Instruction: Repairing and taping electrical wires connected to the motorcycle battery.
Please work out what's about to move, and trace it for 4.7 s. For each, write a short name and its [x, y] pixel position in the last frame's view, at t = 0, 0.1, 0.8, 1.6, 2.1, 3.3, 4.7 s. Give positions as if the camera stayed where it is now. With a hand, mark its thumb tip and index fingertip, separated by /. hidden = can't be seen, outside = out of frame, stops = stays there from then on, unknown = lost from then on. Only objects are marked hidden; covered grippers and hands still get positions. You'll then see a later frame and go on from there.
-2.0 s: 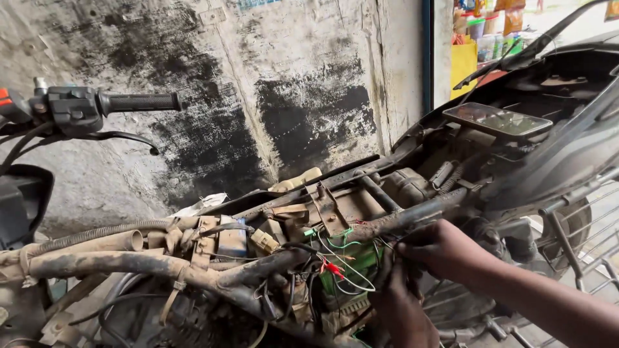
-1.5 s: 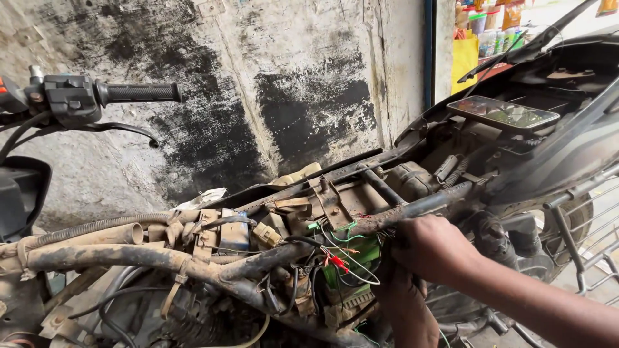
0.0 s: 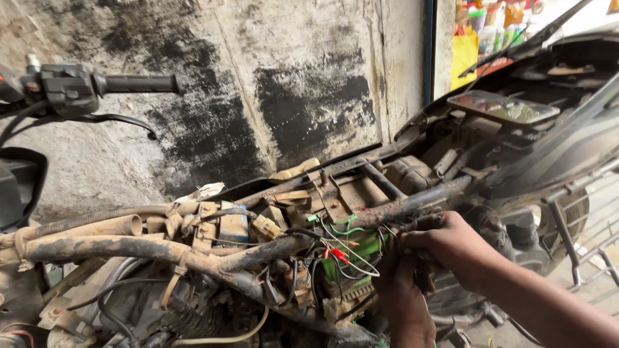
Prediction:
red electrical tape roll: hidden hidden hidden hidden hidden [422, 279] [412, 247]
long green wire: [389, 234] [388, 232] [422, 306] [423, 313] [408, 340] [388, 254] [381, 241]
left hand: [407, 248]/[414, 239] [405, 247]/[412, 238] [379, 242]/[384, 243] [385, 243]/[394, 250] [381, 247]/[389, 257] [402, 265]/[388, 248] [390, 250]/[390, 253]
right hand: [404, 236]/[404, 245] [402, 238]/[399, 242] outside outside unknown

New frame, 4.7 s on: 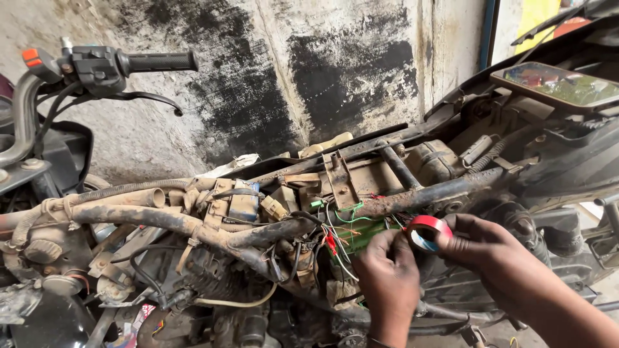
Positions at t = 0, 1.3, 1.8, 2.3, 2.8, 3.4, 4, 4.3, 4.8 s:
red electrical tape roll: [428, 234] [402, 238] [432, 239] [426, 241] [420, 242] [431, 234] [434, 230] [401, 217] [386, 227]
long green wire: [397, 225] [396, 318] [393, 238] [394, 229] [398, 231] [405, 227] [405, 229] [402, 246] [397, 275]
left hand: [403, 235]/[405, 237] [392, 234]/[394, 243] [387, 236]/[391, 244] [395, 235]/[391, 242] [401, 239]/[400, 245] [411, 239]/[414, 233] [410, 243]/[409, 244] [414, 241]/[412, 250] [415, 240]/[400, 245]
right hand: [448, 230]/[435, 228] [412, 261]/[410, 226] [438, 229]/[430, 219] [428, 245]/[423, 230] [420, 245]/[415, 232] [436, 236]/[429, 220] [443, 226]/[441, 200] [399, 216]/[386, 178] [404, 225]/[387, 202]

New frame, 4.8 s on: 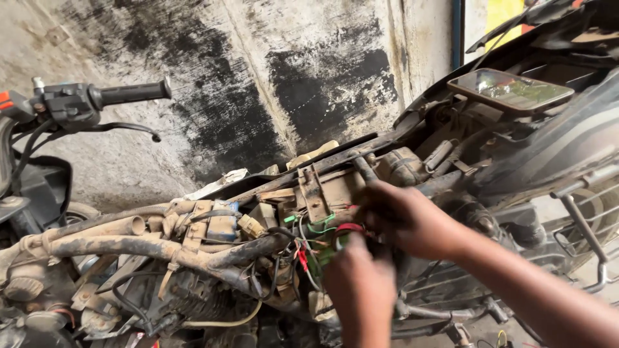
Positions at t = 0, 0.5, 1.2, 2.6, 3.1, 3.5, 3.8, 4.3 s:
red electrical tape roll: [351, 235] [359, 238] [384, 229] hidden hidden [381, 212] [400, 213] [377, 218]
long green wire: [366, 280] [363, 310] hidden hidden hidden hidden hidden [389, 243]
left hand: [382, 245]/[368, 250] [360, 233]/[362, 240] [363, 234]/[362, 244] unknown
right hand: [367, 231]/[350, 211] [366, 257]/[365, 244] [403, 219]/[406, 208] [354, 209]/[345, 201] unknown

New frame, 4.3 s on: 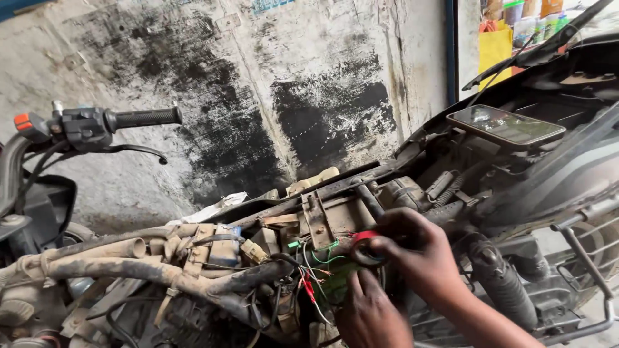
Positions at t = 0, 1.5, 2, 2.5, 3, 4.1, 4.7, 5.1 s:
red electrical tape roll: [368, 248] [381, 264] [384, 245] [366, 235] [352, 242] [387, 248] [362, 236] [349, 249]
long green wire: [380, 275] [376, 337] hidden hidden hidden [375, 333] [383, 336] [388, 339]
left hand: [379, 290]/[367, 272] [360, 253]/[356, 262] [373, 271]/[367, 270] [388, 275]/[375, 267] [388, 264]/[376, 263] [367, 245]/[364, 257] [376, 270]/[373, 264] [366, 263]/[367, 266]
right hand: [376, 241]/[381, 225] [390, 257]/[397, 245] [393, 230]/[404, 226] [378, 236]/[371, 211] [367, 239]/[359, 229] [400, 239]/[393, 229] [369, 225]/[374, 215] [365, 242]/[356, 225]

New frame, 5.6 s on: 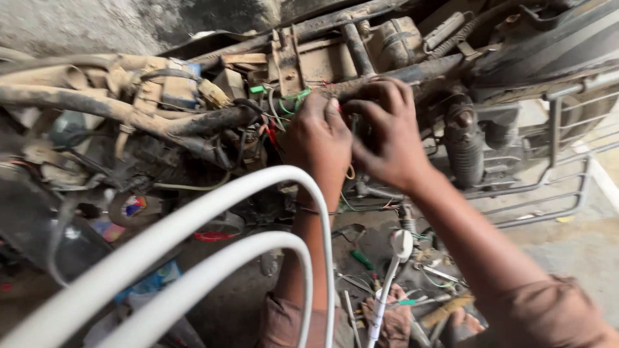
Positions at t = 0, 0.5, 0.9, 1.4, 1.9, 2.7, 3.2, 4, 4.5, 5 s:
red electrical tape roll: [346, 112] [349, 124] [362, 105] [323, 95] [342, 117] [324, 96] [352, 121] [326, 102] [355, 129] [369, 135]
long green wire: [345, 201] [331, 207] [326, 218] [329, 219] [331, 221] [333, 236] [335, 217] [328, 232] [325, 215] [331, 191]
left hand: [334, 99]/[328, 110] [335, 112]/[331, 118] [336, 118]/[333, 117] [343, 141]/[334, 135] [327, 114]/[325, 118] [339, 136]/[336, 133] [333, 116]/[332, 120] [331, 132]/[331, 133] [338, 120]/[333, 127] [357, 111]/[347, 124]
right hand: [350, 139]/[352, 110] [357, 129]/[361, 107] [360, 118]/[360, 80] [326, 94]/[324, 58] [340, 127]/[341, 100] [335, 105]/[325, 82] [343, 135]/[346, 107] [338, 108]/[331, 79] [348, 142]/[355, 119] [362, 149]/[368, 130]

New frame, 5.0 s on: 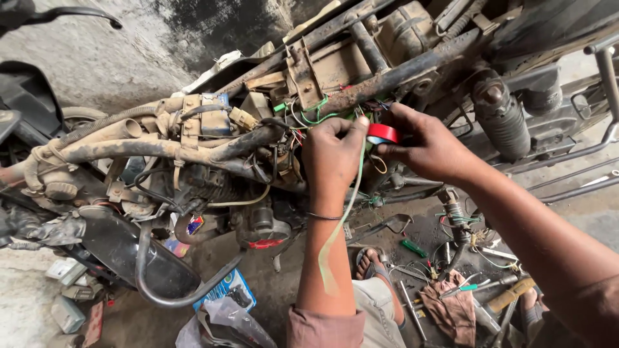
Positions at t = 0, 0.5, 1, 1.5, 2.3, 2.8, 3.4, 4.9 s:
red electrical tape roll: [382, 135] [387, 134] [431, 171] [479, 212] [498, 222] [482, 224] [464, 227] hidden
long green wire: [352, 198] [383, 195] [387, 203] [391, 215] [402, 171] [397, 163] [395, 176] [407, 175]
left hand: [364, 116]/[357, 129] [369, 115]/[368, 119] [370, 113]/[367, 125] [374, 123]/[369, 134] [368, 124]/[377, 124] [353, 129]/[371, 128] [359, 128]/[363, 127] [367, 128]/[376, 123]
right hand: [377, 151]/[380, 130] [377, 119]/[376, 118] [378, 122]/[371, 117] [495, 139]/[477, 131] [505, 218]/[484, 215] [485, 224]/[472, 217] [471, 230]/[464, 222] [459, 238]/[462, 215]

